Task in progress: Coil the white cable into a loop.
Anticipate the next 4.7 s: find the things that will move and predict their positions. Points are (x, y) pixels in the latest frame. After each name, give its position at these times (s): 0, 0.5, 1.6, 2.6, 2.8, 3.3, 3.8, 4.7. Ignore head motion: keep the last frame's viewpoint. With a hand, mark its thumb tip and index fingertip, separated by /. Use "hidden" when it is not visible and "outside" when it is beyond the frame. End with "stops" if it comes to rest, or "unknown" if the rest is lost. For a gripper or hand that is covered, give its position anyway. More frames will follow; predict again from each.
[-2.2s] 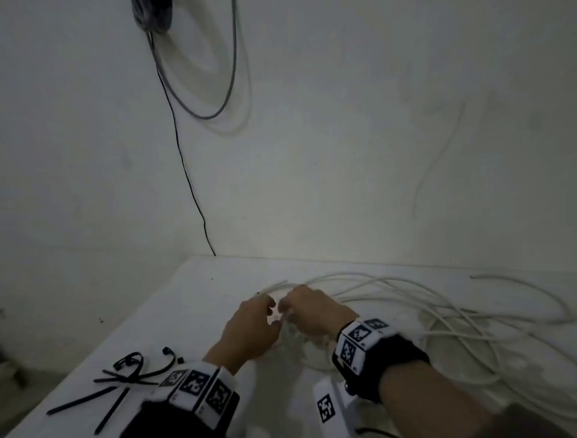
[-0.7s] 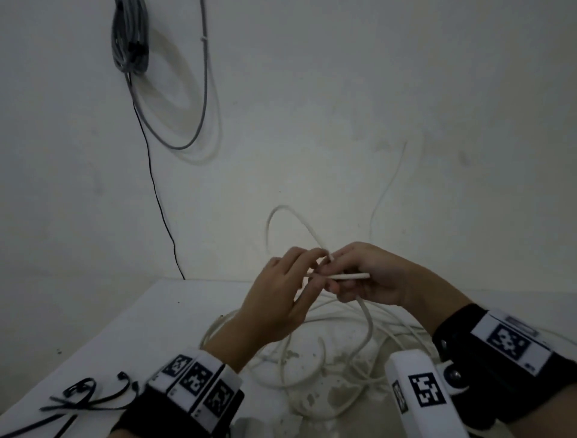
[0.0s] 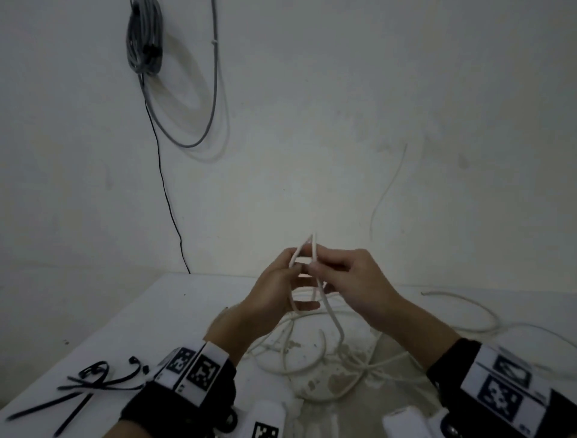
white cable: (314, 271) (301, 281) (319, 298) (265, 232) (266, 240) (241, 232) (265, 221) (283, 246)
left hand: (301, 261)/(319, 257) (281, 251)/(292, 270) (303, 251)/(310, 273) (232, 186)/(244, 213) (232, 189)/(235, 224) (227, 190)/(219, 229) (241, 210)/(251, 236) (266, 218)/(271, 247)
right hand: (308, 265)/(297, 249) (299, 279)/(298, 272) (317, 245)/(314, 256) (317, 291)/(335, 317) (325, 259)/(343, 283) (348, 219)/(404, 232) (299, 233)/(289, 225) (262, 270)/(260, 289)

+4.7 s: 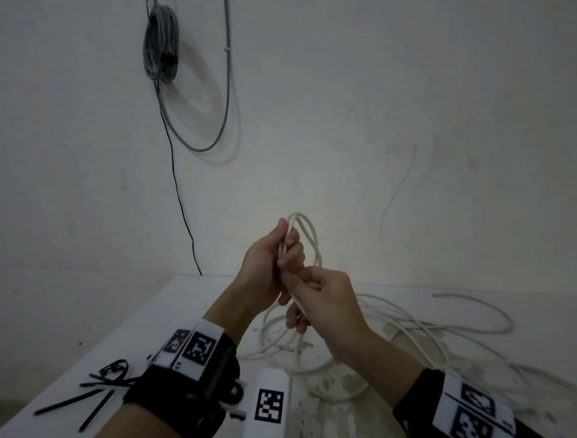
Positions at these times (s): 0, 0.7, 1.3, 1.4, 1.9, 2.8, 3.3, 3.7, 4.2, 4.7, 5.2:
white cable: (301, 246) (261, 247) (277, 255) (277, 259) (285, 254) (307, 267) (312, 277) (316, 291) (320, 293) (326, 293) (265, 236)
left hand: (284, 218)/(290, 246) (247, 203)/(250, 223) (268, 222)/(293, 259) (268, 219)/(293, 255) (257, 222)/(265, 246) (279, 235)/(290, 261) (297, 257)/(277, 271) (307, 265)/(295, 279) (297, 259)/(300, 275) (303, 240)/(301, 267) (237, 208)/(223, 241)
right hand: (282, 269)/(279, 288) (348, 294)/(381, 314) (296, 253)/(282, 242) (285, 273)/(268, 263) (287, 287)/(301, 290) (333, 252)/(323, 258) (336, 250)/(324, 260) (320, 253)/(318, 253) (317, 249)/(326, 274) (320, 245)/(338, 274) (320, 322)/(337, 352)

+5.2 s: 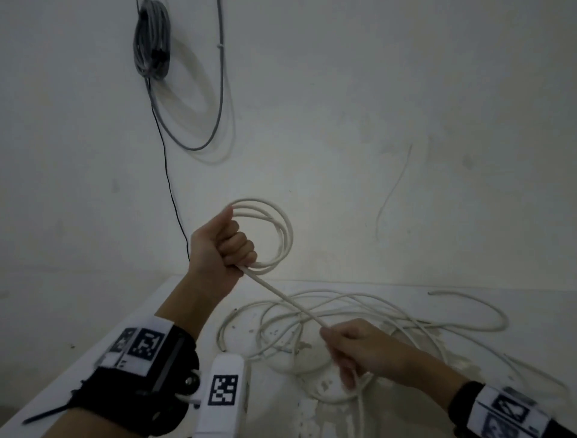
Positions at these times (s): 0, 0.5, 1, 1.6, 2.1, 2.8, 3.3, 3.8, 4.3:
white cable: (261, 237) (280, 264) (291, 271) (304, 281) (314, 289) (320, 310) (318, 314) (311, 328) (315, 329)
left hand: (232, 209)/(218, 242) (260, 226)/(245, 256) (293, 238)/(320, 253) (288, 239)/(293, 261) (292, 245)/(302, 272) (294, 235)/(322, 288) (312, 249)/(324, 273) (311, 226)/(291, 253) (323, 228)/(297, 228)
right hand: (317, 323)/(335, 354) (352, 282)/(349, 286) (295, 257)/(293, 247) (333, 239)/(314, 264) (347, 242)/(340, 270) (333, 266)/(341, 295) (326, 265)/(329, 281) (311, 279)/(302, 284) (313, 267)/(321, 295)

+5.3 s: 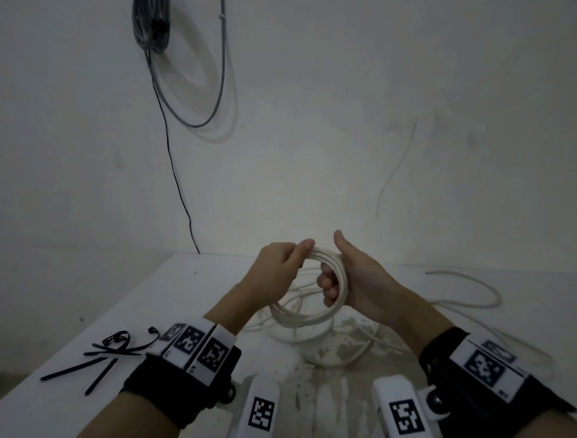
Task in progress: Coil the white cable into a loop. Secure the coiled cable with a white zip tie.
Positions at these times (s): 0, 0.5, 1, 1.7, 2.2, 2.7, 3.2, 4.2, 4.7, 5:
white cable: (308, 287) (280, 288) (133, 368) (142, 380) (171, 380) (166, 393) (217, 330) (311, 307) (311, 303) (311, 299)
white zip tie: hidden hidden hidden hidden hidden (187, 317) (246, 257) (337, 267) (325, 254) (332, 241)
black zip tie: hidden hidden hidden hidden hidden (184, 367) (195, 355) stops
left hand: (311, 239)/(296, 271) (267, 244)/(279, 269) (143, 312)/(142, 342) (149, 327)/(155, 353) (179, 325)/(184, 351) (174, 334)/(180, 361) (214, 278)/(224, 305) (313, 260)/(317, 291) (303, 256)/(310, 275) (301, 252)/(310, 269)
right hand: (330, 231)/(324, 276) (297, 227)/(304, 260) (184, 303)/(174, 323) (199, 333)/(195, 340) (194, 330)/(185, 335) (190, 311)/(172, 313) (243, 268)/(236, 245) (315, 251)/(313, 270) (327, 258)/(310, 241) (332, 234)/(320, 251)

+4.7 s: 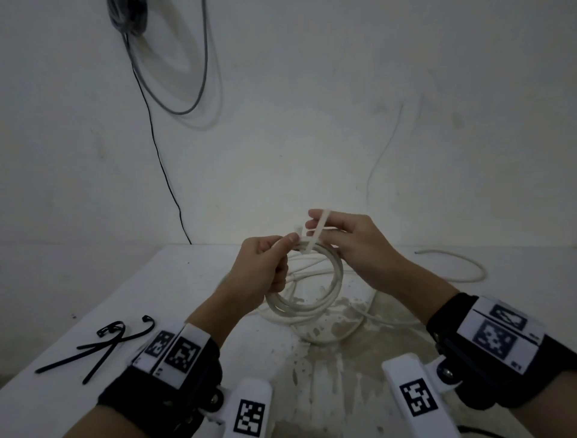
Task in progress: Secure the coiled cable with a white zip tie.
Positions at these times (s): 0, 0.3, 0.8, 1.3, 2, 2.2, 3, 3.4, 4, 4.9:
white cable: (304, 280) (304, 276) (303, 275) (299, 274) (303, 277) (304, 278) (300, 274) (303, 274) (319, 289) (322, 292)
white zip tie: (316, 232) (323, 217) (302, 233) (301, 232) (305, 238) (305, 239) (302, 234) (309, 244) (323, 238) (326, 238)
left hand: (295, 235)/(302, 253) (292, 231)/(302, 248) (296, 231)/(307, 243) (295, 231)/(309, 239) (305, 242)/(315, 243) (308, 244)/(319, 248) (299, 237)/(312, 229) (301, 239)/(311, 227) (309, 245)/(328, 241) (312, 239)/(331, 248)
right hand: (319, 236)/(302, 220) (323, 211)/(311, 228) (312, 235)/(311, 248) (313, 236)/(312, 245) (315, 236)/(312, 240) (313, 238)/(309, 240) (307, 232)/(306, 241) (306, 211)/(308, 234) (325, 207)/(323, 211) (323, 210)/(320, 221)

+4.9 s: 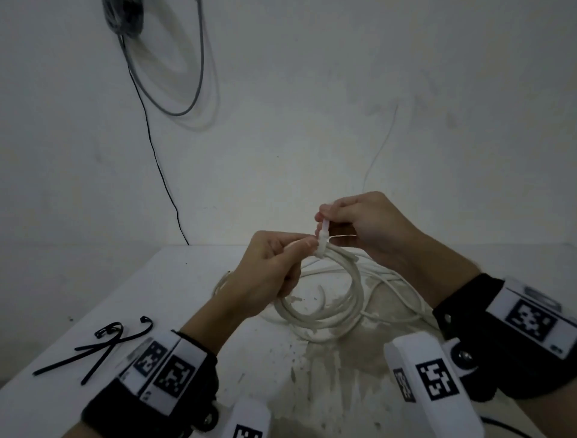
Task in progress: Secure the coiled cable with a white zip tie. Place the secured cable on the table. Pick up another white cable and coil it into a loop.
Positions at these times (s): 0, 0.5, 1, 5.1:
white cable: (319, 289) (318, 283) (333, 279) (482, 249)
white zip tie: (323, 237) (328, 231) (342, 228) hidden
left hand: (309, 238)/(328, 246) (313, 235)/(336, 230) (331, 232)/(355, 235) (300, 429)/(315, 421)
right hand: (320, 208)/(317, 219) (328, 203)/(328, 212) (338, 209)/(335, 216) (282, 320)/(279, 317)

